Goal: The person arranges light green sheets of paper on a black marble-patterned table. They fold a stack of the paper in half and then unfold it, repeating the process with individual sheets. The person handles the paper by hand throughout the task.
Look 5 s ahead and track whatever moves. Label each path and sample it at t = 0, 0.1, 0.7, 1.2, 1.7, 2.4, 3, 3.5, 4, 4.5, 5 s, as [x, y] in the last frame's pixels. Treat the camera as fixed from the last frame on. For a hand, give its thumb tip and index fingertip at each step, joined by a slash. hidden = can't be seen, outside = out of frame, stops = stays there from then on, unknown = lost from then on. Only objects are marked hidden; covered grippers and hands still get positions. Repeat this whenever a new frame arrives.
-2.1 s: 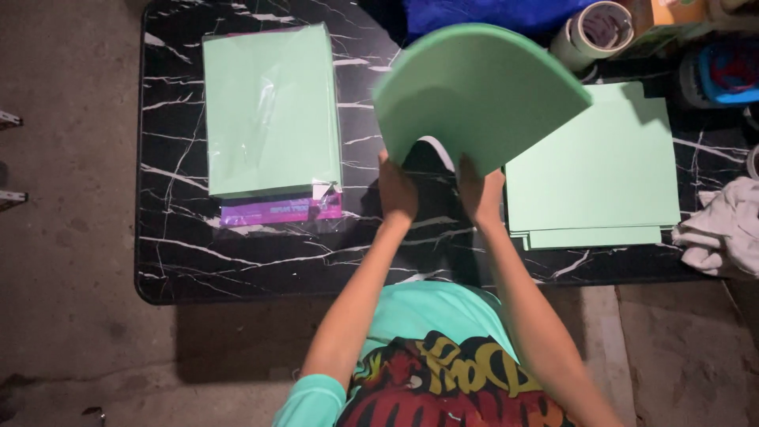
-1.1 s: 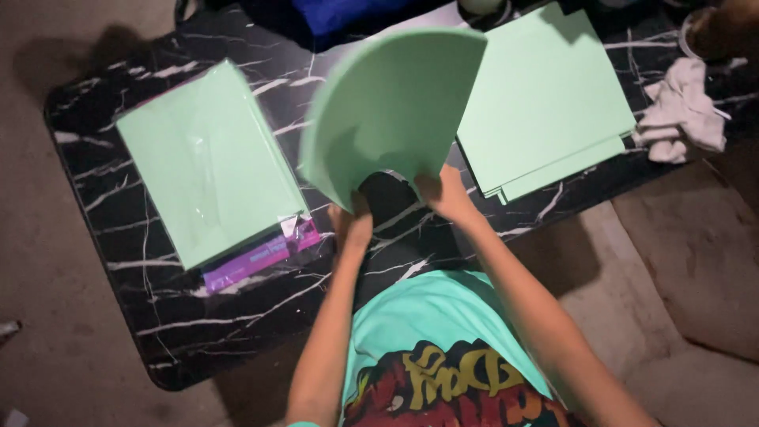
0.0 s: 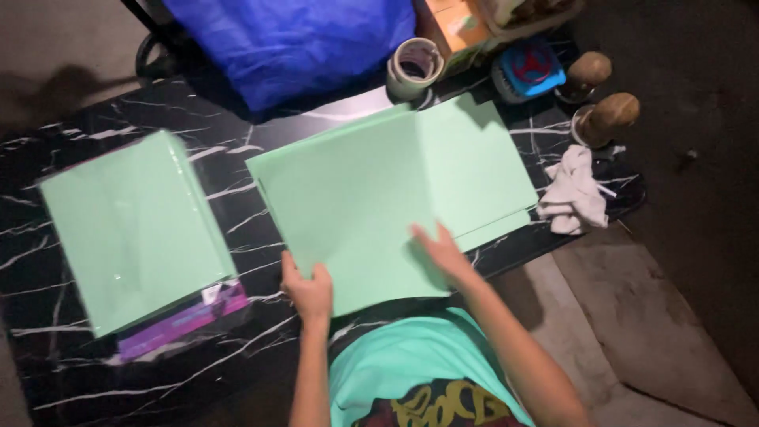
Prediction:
stack of light green paper: [350, 208] [386, 194] [416, 170] [270, 285] [272, 314] [247, 304] [290, 273] [393, 174] [449, 151] [438, 138] [434, 176]
left hand: [315, 263]/[303, 243] [346, 251]/[333, 228] [377, 233]/[371, 212] [267, 344]/[236, 345] [205, 426]/[177, 405] [175, 393]/[148, 379] [264, 323]/[249, 318] [366, 219]/[352, 221] [400, 190]/[394, 189] [399, 175]/[388, 174] [397, 208]/[386, 207]
right hand: [413, 227]/[418, 221] [459, 206]/[468, 196] [473, 167]/[472, 153] [343, 257]/[336, 247] [325, 258]/[320, 234] [280, 240]/[286, 237] [333, 262]/[330, 251] [465, 176]/[467, 184] [475, 174]/[487, 153] [506, 142]/[493, 141] [489, 169]/[486, 173]

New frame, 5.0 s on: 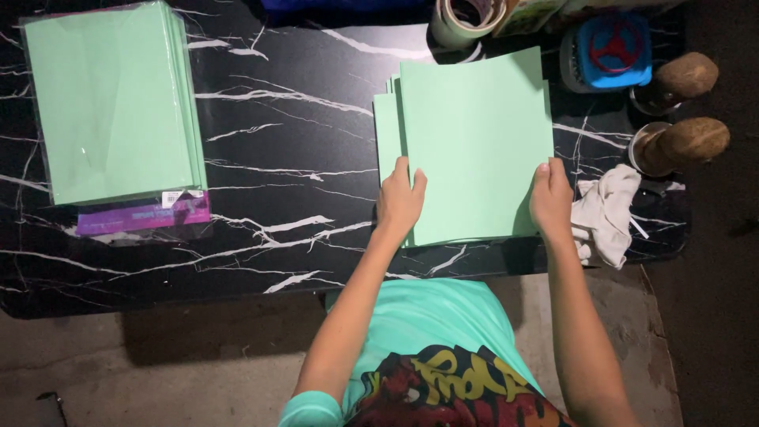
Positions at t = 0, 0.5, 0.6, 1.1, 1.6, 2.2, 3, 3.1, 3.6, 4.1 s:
stack of light green paper: [477, 148] [470, 153] [467, 153] [468, 154] [463, 153] stops
left hand: [420, 171]/[409, 164] [410, 178]/[402, 171] [408, 180]/[399, 170] [407, 177]/[399, 167] [406, 177]/[385, 161] [411, 169]/[389, 163] [412, 180]/[398, 161] [415, 181]/[394, 159] [423, 181]/[390, 164] [416, 176]/[389, 160]
right hand: [544, 163]/[538, 166] [540, 170]/[544, 149] [539, 171]/[542, 150] [539, 170]/[539, 156] [544, 166]/[538, 158] [535, 166]/[536, 162] [528, 168]/[534, 162] stops

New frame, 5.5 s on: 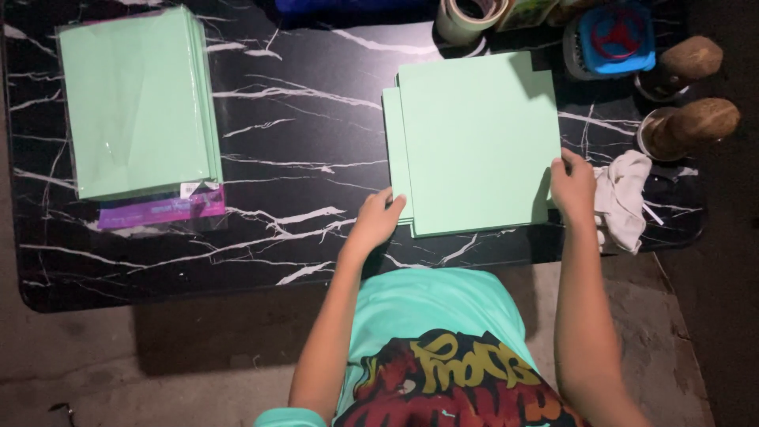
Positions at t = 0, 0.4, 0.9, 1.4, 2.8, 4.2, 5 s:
stack of light green paper: [474, 144] [479, 147] [467, 118] stops
light green paper sheet: hidden hidden hidden hidden [151, 114] [93, 205] [334, 165]
left hand: [403, 196]/[397, 193] [397, 224]/[402, 234] [345, 222]/[352, 228] [197, 222]/[202, 218] [179, 205]/[167, 196] [108, 295]/[115, 286] [168, 217]/[151, 217]
right hand: [559, 158]/[563, 149] [560, 172]/[569, 154] [517, 158]/[541, 133] [429, 180]/[451, 156] [396, 236]/[419, 225] [265, 230]/[264, 190] [371, 188]/[400, 185]

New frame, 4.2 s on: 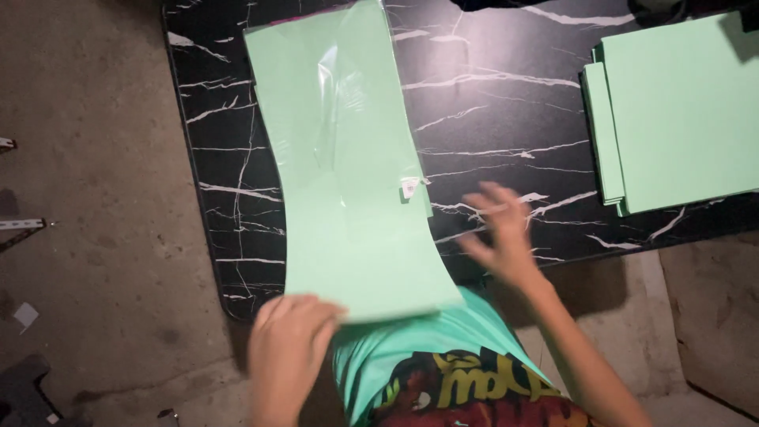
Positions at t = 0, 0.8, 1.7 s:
light green paper sheet: [358, 225] [506, 168] [515, 154]
light green paper sheet: hidden [347, 144] [357, 259]
left hand: [335, 322]/[342, 311] [316, 225]/[293, 224] [280, 282]/[284, 240]
right hand: [462, 242]/[469, 199] [547, 193]/[571, 190] [416, 259]/[410, 228]

